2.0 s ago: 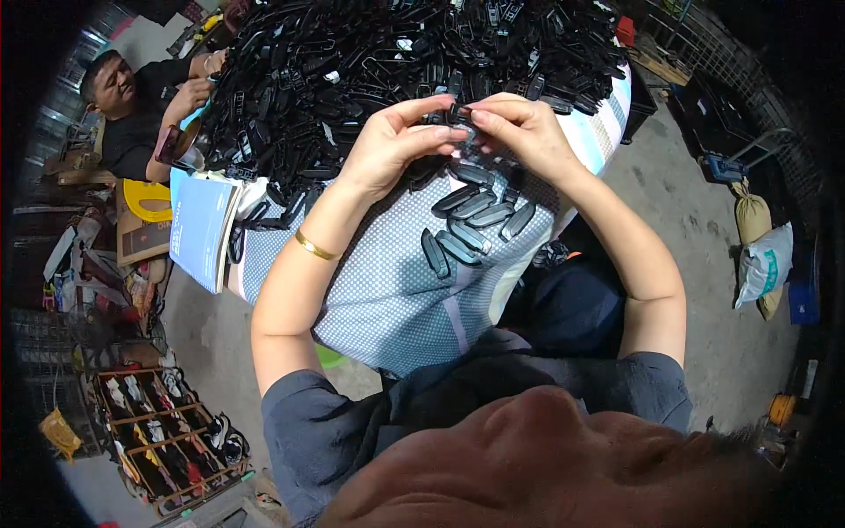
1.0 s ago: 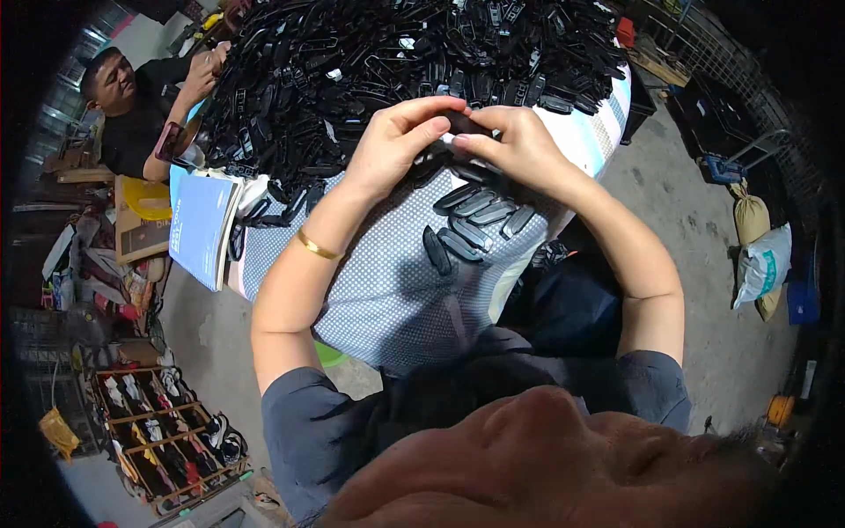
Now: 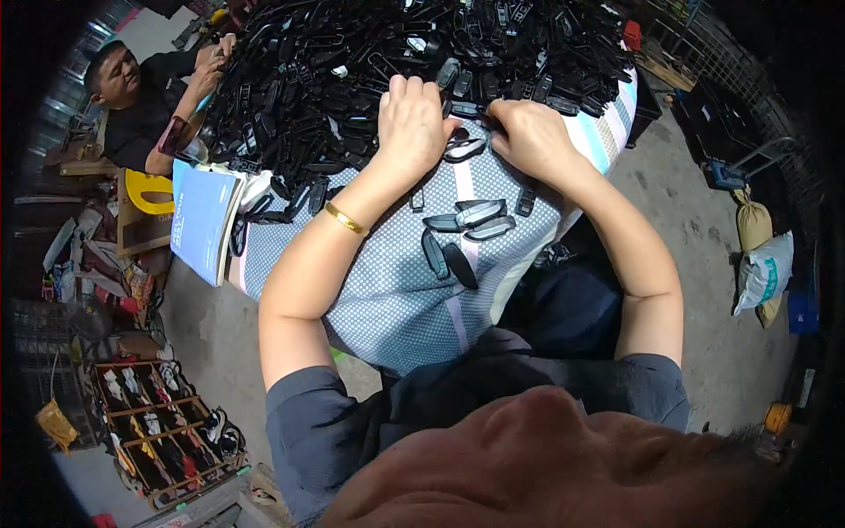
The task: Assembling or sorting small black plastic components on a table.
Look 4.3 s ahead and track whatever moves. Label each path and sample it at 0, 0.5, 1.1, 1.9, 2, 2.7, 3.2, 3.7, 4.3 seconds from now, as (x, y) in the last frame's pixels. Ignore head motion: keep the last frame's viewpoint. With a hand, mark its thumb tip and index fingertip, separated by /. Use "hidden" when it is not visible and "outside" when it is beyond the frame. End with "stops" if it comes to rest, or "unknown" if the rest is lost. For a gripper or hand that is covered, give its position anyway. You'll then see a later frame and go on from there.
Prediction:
black plastic clip: hidden (467, 102) (466, 110) (465, 119) (498, 120) (500, 197) stops
left hand: (454, 119)/(439, 97) (454, 111)/(448, 91) (450, 110)/(451, 90) (452, 113)/(461, 100) (467, 132)/(473, 112) (453, 123)/(458, 111) (441, 109)/(446, 99) (454, 121)/(458, 105) (454, 131)/(450, 109)
right hand: (498, 132)/(494, 116) (485, 109)/(472, 98) (479, 110)/(467, 102) (470, 139)/(468, 120) (490, 133)/(478, 111) (462, 131)/(455, 105) (470, 135)/(474, 121) (469, 128)/(467, 107) (485, 99)/(479, 84)

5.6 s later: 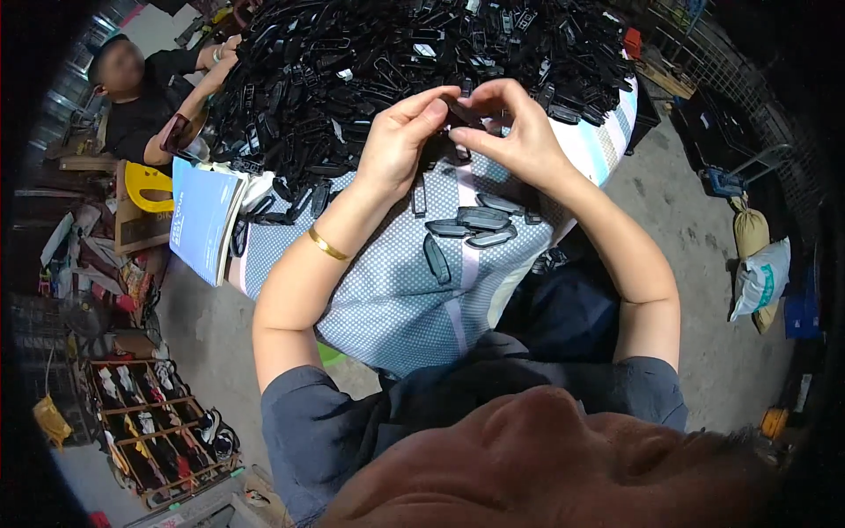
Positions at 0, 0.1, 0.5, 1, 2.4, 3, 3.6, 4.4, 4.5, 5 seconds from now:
black plastic clip: (461, 112) (457, 114) (467, 124) (487, 201) stops
black plastic clip: hidden hidden hidden hidden (463, 122) (466, 118) (476, 166) (479, 176) stops
left hand: (443, 105)/(456, 93) (441, 104)/(455, 92) (448, 113)/(463, 101) (440, 155)/(418, 142) (458, 132)/(457, 109) (446, 108)/(460, 93) (440, 123)/(446, 100) (430, 129)/(439, 115) (445, 130)/(447, 110) (438, 111)/(445, 96)
right hand: (461, 127)/(475, 92) (459, 135)/(468, 102) (462, 146)/(468, 137) (452, 161)/(467, 145) (471, 112)/(462, 110) (463, 142)/(461, 128) (489, 178)/(485, 162) (478, 139)/(481, 128) (489, 126)/(493, 119) (481, 113)/(482, 109)

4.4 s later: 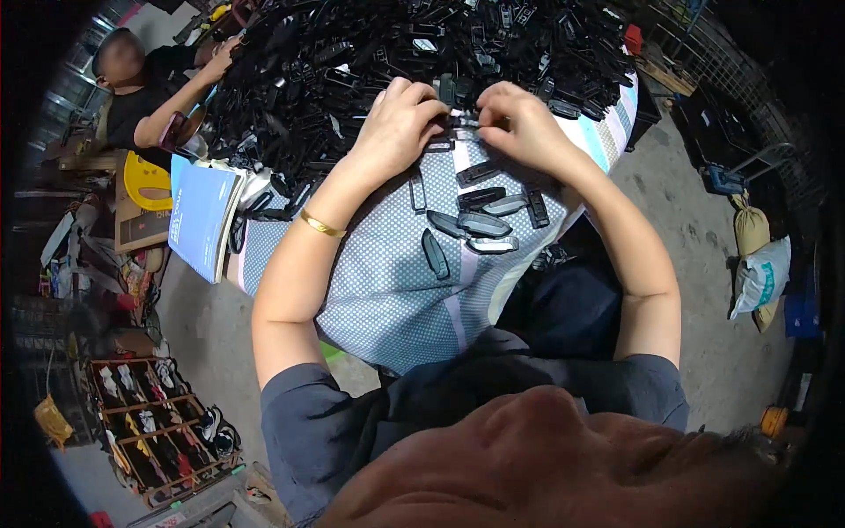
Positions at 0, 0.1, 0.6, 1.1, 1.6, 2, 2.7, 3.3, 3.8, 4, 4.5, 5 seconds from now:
black plastic clip: hidden (440, 114) (441, 111) (460, 103) (455, 102) (461, 113) (471, 146) (479, 171) stops
black plastic clip: hidden hidden hidden hidden hidden hidden hidden (504, 98) (467, 104) (465, 112) (466, 112) (472, 124)
left hand: (430, 125)/(439, 110) (444, 126)/(446, 106) (438, 107)/(444, 92) (449, 114)/(450, 97) (444, 109)/(445, 89) (446, 107)/(455, 91) (483, 158)/(484, 145) (442, 121)/(447, 108) (442, 102)/(457, 96) (457, 123)/(460, 103) (448, 110)/(458, 88) (460, 122)/(472, 102)
right hand: (478, 135)/(481, 124) (489, 122)/(493, 115) (481, 109)/(482, 104) (473, 118)/(465, 80) (472, 120)/(465, 93) (457, 133)/(461, 115) (486, 141)/(489, 117) (490, 114)/(487, 90) (480, 118)/(473, 93) (478, 123)/(470, 97) (461, 134)/(465, 113) (462, 146)/(464, 133)

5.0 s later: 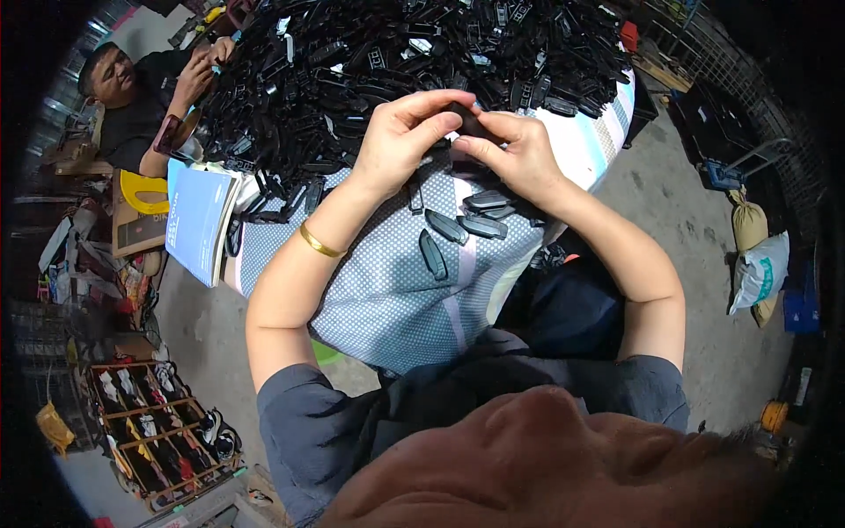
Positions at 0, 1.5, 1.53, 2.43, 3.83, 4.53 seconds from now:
black plastic clip: (469, 123) (493, 242) (493, 242) hidden hidden hidden
left hand: (457, 121)/(468, 100) (458, 127)/(450, 109) (444, 114)/(434, 93) (444, 117)/(444, 93) (372, 236)/(345, 196) (465, 179)/(438, 119)
right hand: (459, 146)/(461, 132) (462, 109)/(468, 94) (459, 103)/(466, 91) (474, 111)/(468, 98) (477, 254)/(437, 230) (510, 303)/(491, 293)

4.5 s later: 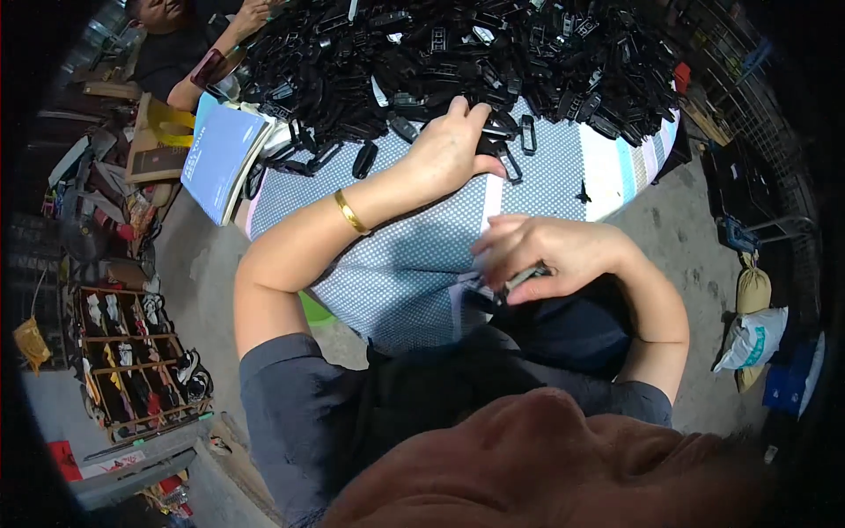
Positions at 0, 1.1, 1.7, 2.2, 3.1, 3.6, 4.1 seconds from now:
black plastic clip: hidden (494, 142) (496, 119) (500, 130) (511, 188) stops
black plastic clip: hidden hidden hidden hidden (496, 133) (500, 113) (498, 111)
left hand: (497, 174)/(484, 110) (488, 154)/(499, 119) (489, 126)/(495, 103) (482, 129)/(499, 110) (487, 144)/(492, 122) (497, 128)/(492, 102) (490, 125)/(491, 103)
right hand: (516, 303)/(499, 289) (531, 145)/(527, 114) (504, 142)/(509, 118) (491, 150)/(499, 129) (532, 161)/(517, 137) (512, 135)/(511, 118) (507, 129)/(508, 103)

